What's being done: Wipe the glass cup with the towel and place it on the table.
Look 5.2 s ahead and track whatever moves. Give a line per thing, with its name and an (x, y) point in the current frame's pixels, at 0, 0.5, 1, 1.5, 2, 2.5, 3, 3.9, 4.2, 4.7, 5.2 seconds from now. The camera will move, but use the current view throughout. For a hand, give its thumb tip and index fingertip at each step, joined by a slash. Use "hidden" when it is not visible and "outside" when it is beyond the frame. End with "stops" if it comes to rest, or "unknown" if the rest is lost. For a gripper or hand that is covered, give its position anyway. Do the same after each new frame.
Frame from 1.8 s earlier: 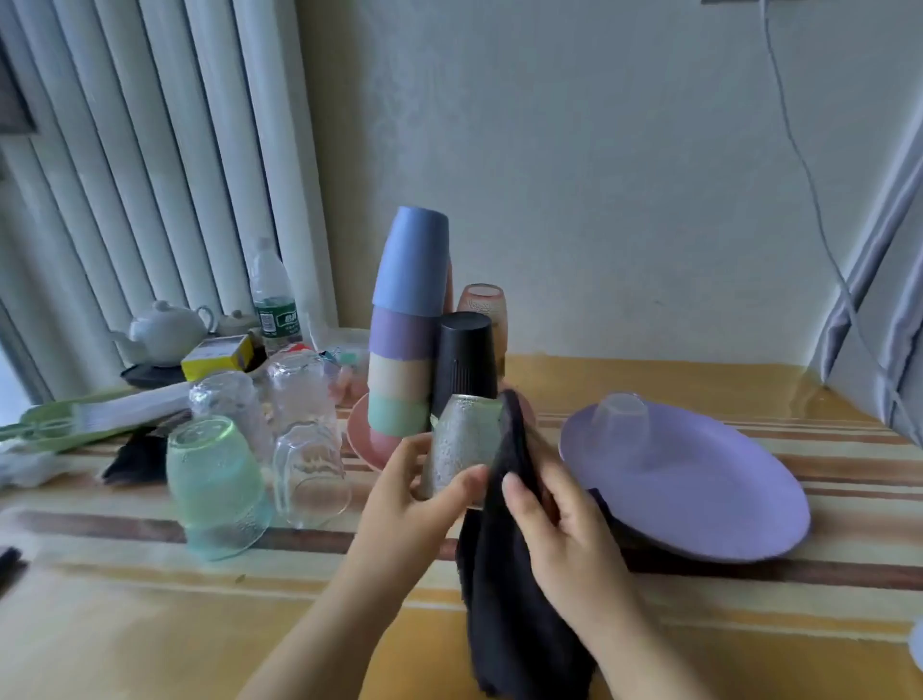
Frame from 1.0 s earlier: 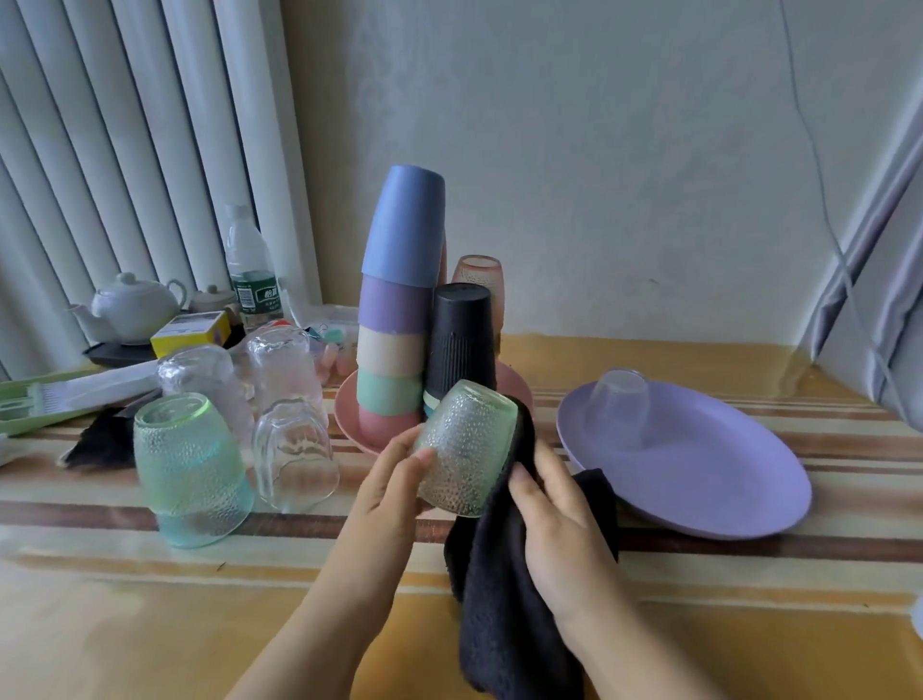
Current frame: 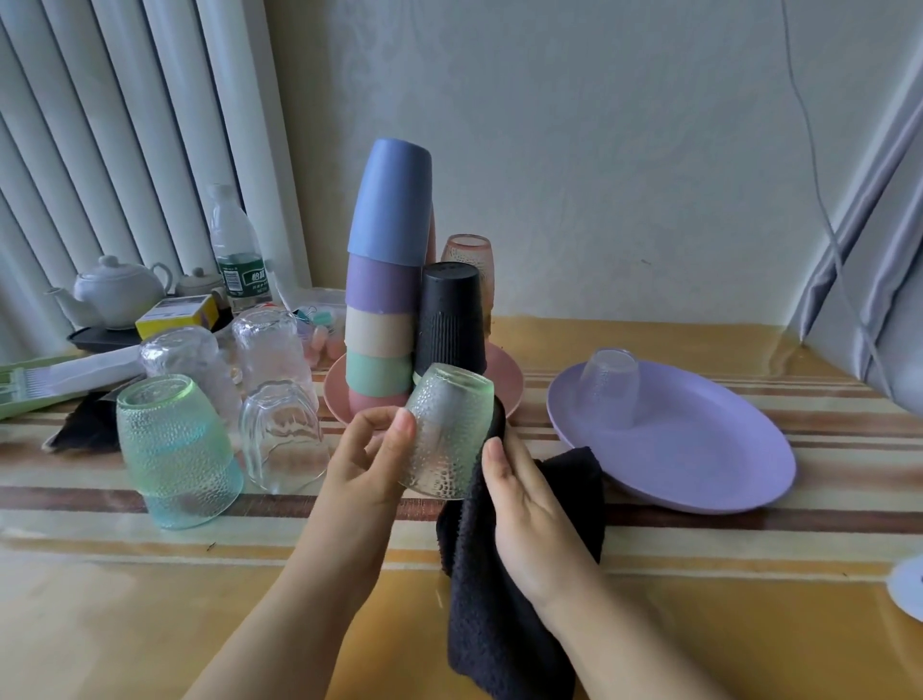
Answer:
green textured glass cup: (448, 432) (460, 438) (466, 443) (439, 427) (454, 440) (421, 421) (465, 466) (404, 416) (455, 452) (437, 413) (441, 439)
black and pink towel: (498, 585) (499, 583) (504, 581) (495, 591) (497, 583) (483, 597) (509, 568) (475, 588) (502, 566) (497, 572) (493, 580)
left hand: (418, 405)/(423, 425) (462, 455)/(467, 414) (460, 458)/(463, 400) (462, 436)/(445, 398) (429, 422)/(455, 410) (452, 429)/(424, 392) (479, 485)/(488, 436) (408, 397)/(414, 385) (484, 492)/(477, 439) (385, 409)/(415, 396) (469, 470)/(464, 431)
right hand: (490, 439)/(474, 391) (492, 437)/(487, 385) (519, 416)/(475, 412) (474, 442)/(470, 389) (502, 427)/(467, 399) (456, 464)/(462, 395) (516, 424)/(479, 415) (441, 477)/(452, 401) (496, 432)/(478, 402) (480, 440)/(470, 390) (477, 439)/(460, 392)

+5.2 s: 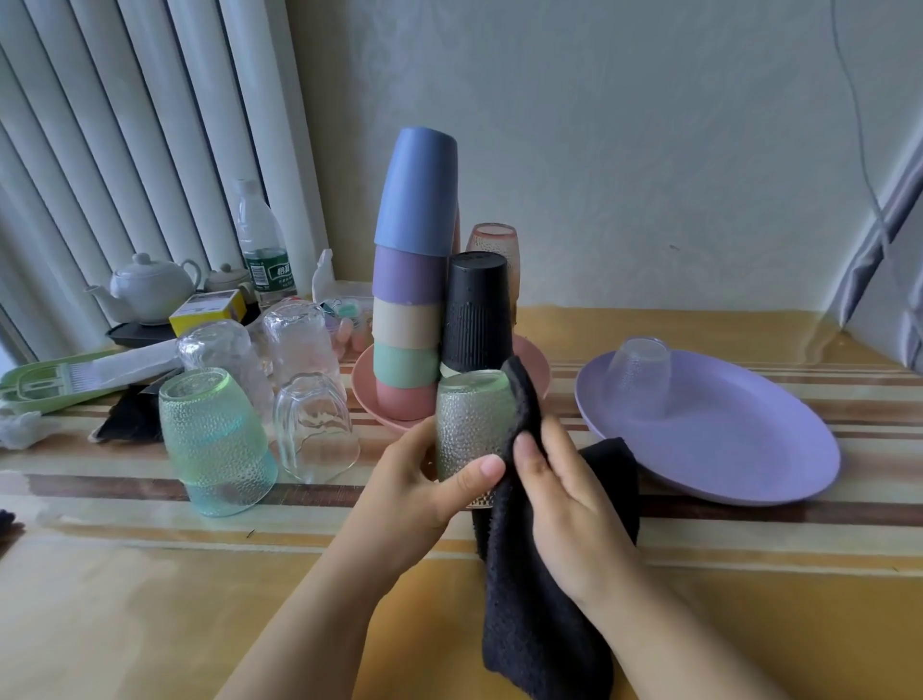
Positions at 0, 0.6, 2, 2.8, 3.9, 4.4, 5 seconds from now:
green textured glass cup: (475, 430) (474, 413) (159, 349) (193, 383) stops
clear textured glass cup: (639, 378) (639, 378) (639, 378) (639, 378) (653, 351) (553, 370) (518, 456)
black and pink towel: (531, 570) (532, 562) (557, 598) (553, 602) (606, 502) (605, 494) (560, 558)
left hand: (505, 460)/(496, 422) (461, 409)/(466, 394) (224, 376)/(147, 327) (217, 401)/(102, 367) (681, 374)/(639, 330) (576, 389)/(530, 354) (520, 472)/(521, 418)
right hand: (512, 430)/(492, 383) (513, 428)/(489, 397) (452, 526)/(392, 494) (464, 508)/(410, 473) (703, 435)/(664, 402) (648, 378)/(632, 349) (565, 408)/(537, 390)

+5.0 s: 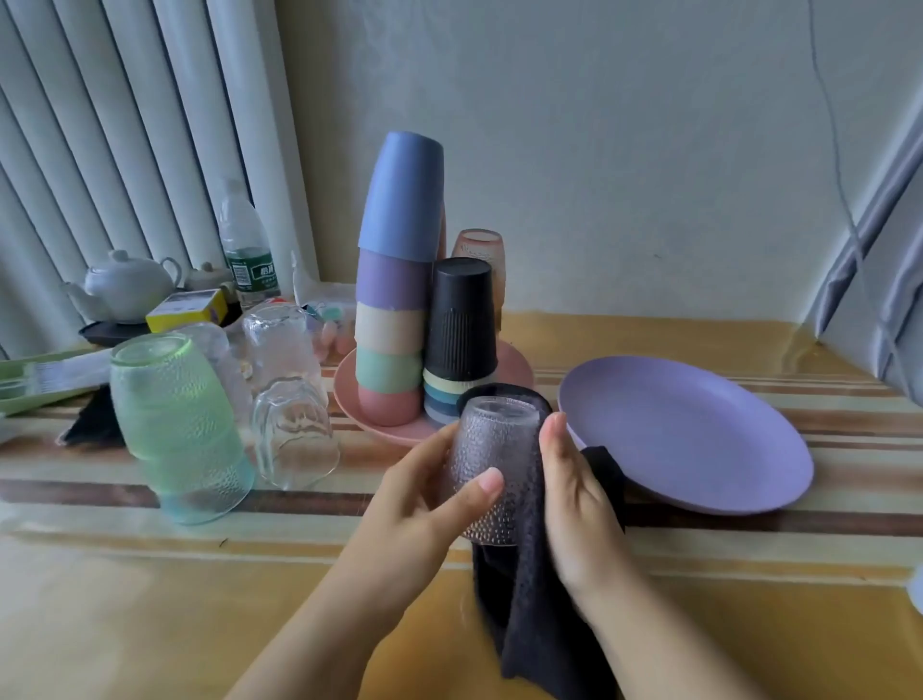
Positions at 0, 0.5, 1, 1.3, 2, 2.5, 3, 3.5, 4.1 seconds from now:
clear textured glass cup: (496, 466) (454, 426) (503, 471) (471, 440) (507, 470) (466, 432) (501, 469) (467, 425) (480, 480)
black and pink towel: (537, 570) (510, 576) (539, 564) (516, 571) (541, 564) (515, 586) (535, 579) (517, 586) (526, 582)
left hand: (499, 482)/(501, 426) (409, 409)/(426, 402) (507, 485)/(511, 440) (462, 456)/(454, 430) (503, 456)/(518, 447) (421, 424)/(439, 409) (502, 477)/(514, 454) (432, 408)/(445, 407) (496, 493)/(501, 443)
right hand: (545, 418)/(517, 399) (503, 438)/(485, 393) (554, 406)/(522, 393) (519, 429)/(474, 417) (562, 405)/(508, 401) (520, 437)/(518, 394) (552, 405)/(514, 391) (521, 442)/(508, 393) (530, 413)/(497, 430)

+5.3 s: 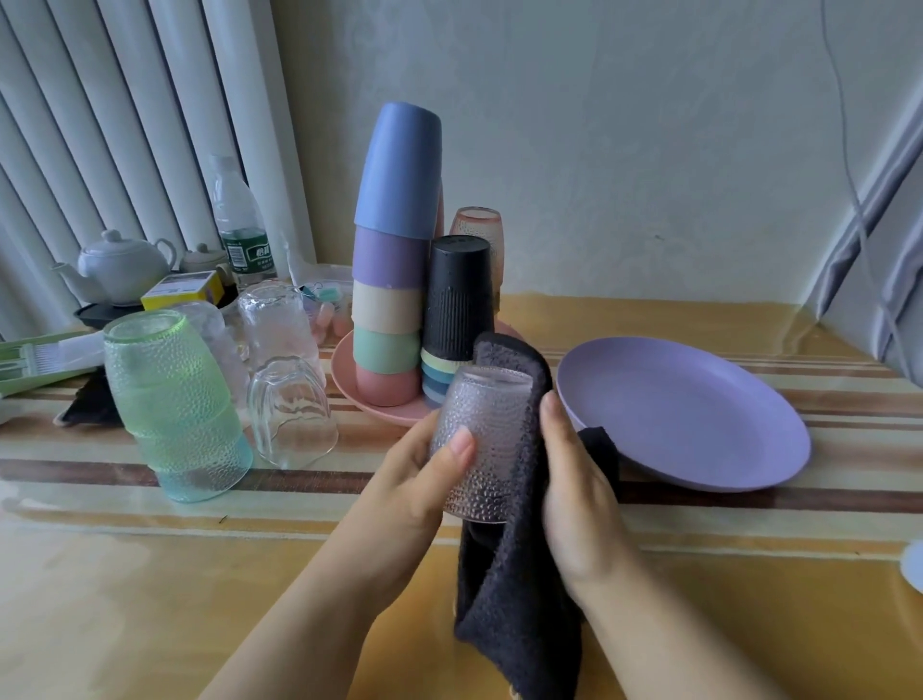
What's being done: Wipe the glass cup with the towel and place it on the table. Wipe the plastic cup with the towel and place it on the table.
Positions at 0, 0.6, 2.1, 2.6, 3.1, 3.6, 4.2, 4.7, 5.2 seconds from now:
clear textured glass cup: (483, 440) (424, 405) (451, 420) (389, 411) (103, 265) (141, 320) stops
blue plastic cup: (399, 170) (399, 170) (399, 170) (399, 170) (399, 170) (399, 170) (399, 170) (408, 160) (404, 147)
black and pink towel: (519, 556) (495, 574) (513, 570) (531, 606) (534, 583) (528, 593) (517, 541) (512, 512) (510, 528)
left hand: (495, 440)/(509, 411) (438, 393)/(431, 383) (466, 444)/(463, 399) (426, 440)/(378, 385) (145, 286)/(76, 244) (179, 335)/(127, 304) (424, 343)/(389, 320) (442, 200)/(392, 177) (437, 188)/(391, 157)
right hand: (528, 398)/(482, 375) (467, 441)/(452, 385) (512, 408)/(472, 387) (461, 489)/(433, 413) (466, 518)/(387, 499) (454, 513)/(382, 496) (561, 449)/(507, 399) (560, 454)/(502, 404) (554, 452)/(499, 405)

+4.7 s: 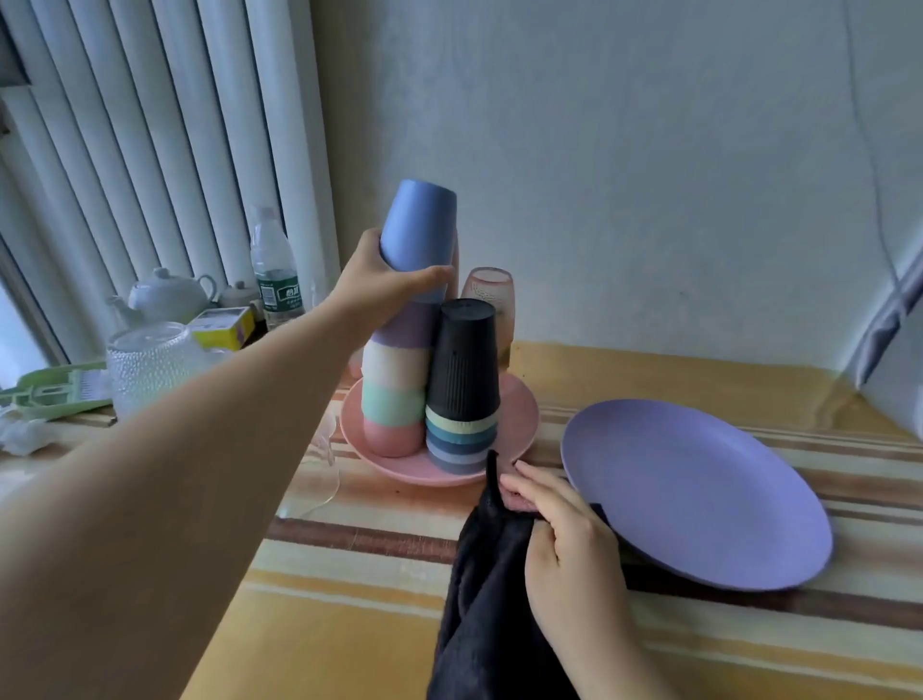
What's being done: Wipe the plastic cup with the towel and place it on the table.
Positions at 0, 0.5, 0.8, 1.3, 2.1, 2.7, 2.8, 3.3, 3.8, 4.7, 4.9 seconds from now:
blue plastic cup: (418, 235) (413, 225) (408, 177) (432, 455) (426, 488) (360, 466) (366, 465) (371, 464) (411, 494) (451, 500) (433, 478)
black and pink towel: (498, 592) (494, 610) (492, 607) (511, 620) (501, 616) (471, 594) (472, 590) (478, 557) (479, 586) (451, 645) (440, 622)
left hand: (449, 271)/(407, 243) (444, 262)/(406, 226) (442, 218)/(398, 178) (459, 512)/(429, 437) (430, 529)/(441, 485) (348, 463)/(385, 443) (374, 472)/(387, 454) (375, 498)/(389, 460) (421, 532)/(428, 484) (431, 549)/(471, 489) (416, 509)/(433, 444)
right hand: (553, 532)/(496, 475) (546, 530)/(492, 476) (547, 528)/(491, 476) (534, 481)/(543, 480) (495, 541)/(519, 537) (498, 512)/(473, 503) (498, 562)/(476, 541) (577, 460)/(568, 468) (538, 513)/(549, 538) (517, 479)/(448, 466) (488, 502)/(470, 439)

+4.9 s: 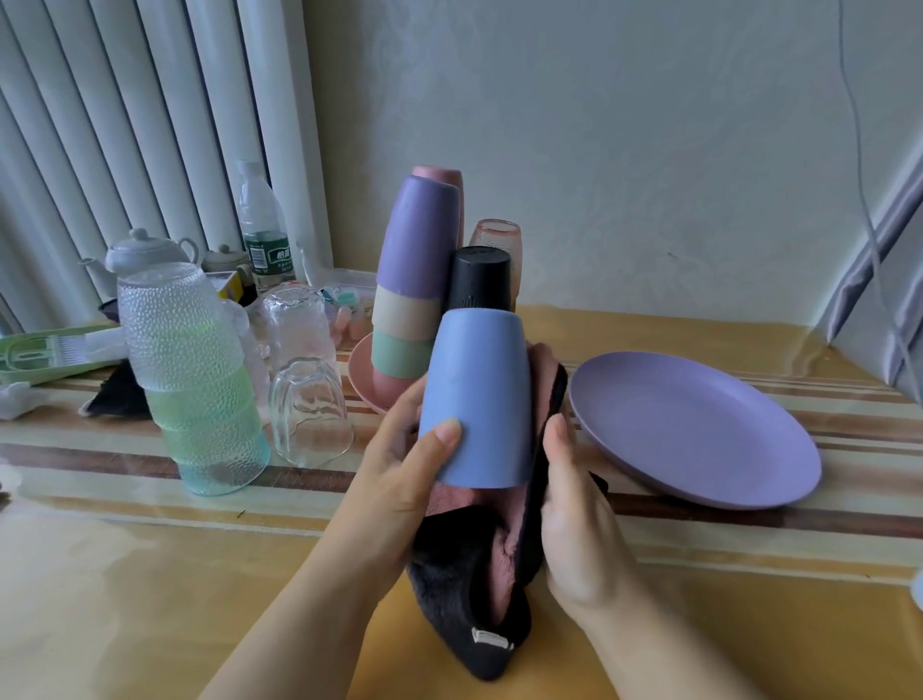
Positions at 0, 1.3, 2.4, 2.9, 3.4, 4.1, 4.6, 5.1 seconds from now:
blue plastic cup: (477, 397) (478, 406) (468, 410) (493, 460) (475, 430) (465, 427) (500, 445) (450, 396)
black and pink towel: (487, 534) (490, 537) (482, 538) (501, 573) (489, 561) (485, 553) (507, 569) (473, 537)
left hand: (462, 427)/(463, 377) (428, 398)/(447, 403) (421, 384)/(438, 409) (512, 466)/(513, 431) (461, 413)/(488, 406) (495, 462)/(478, 396) (503, 463)/(514, 429) (401, 390)/(433, 399)
right hand: (535, 415)/(500, 371) (526, 415)/(537, 358) (513, 429)/(518, 363) (538, 408)/(533, 345) (521, 414)/(515, 358) (510, 424)/(516, 360) (565, 397)/(530, 354) (480, 445)/(491, 379)

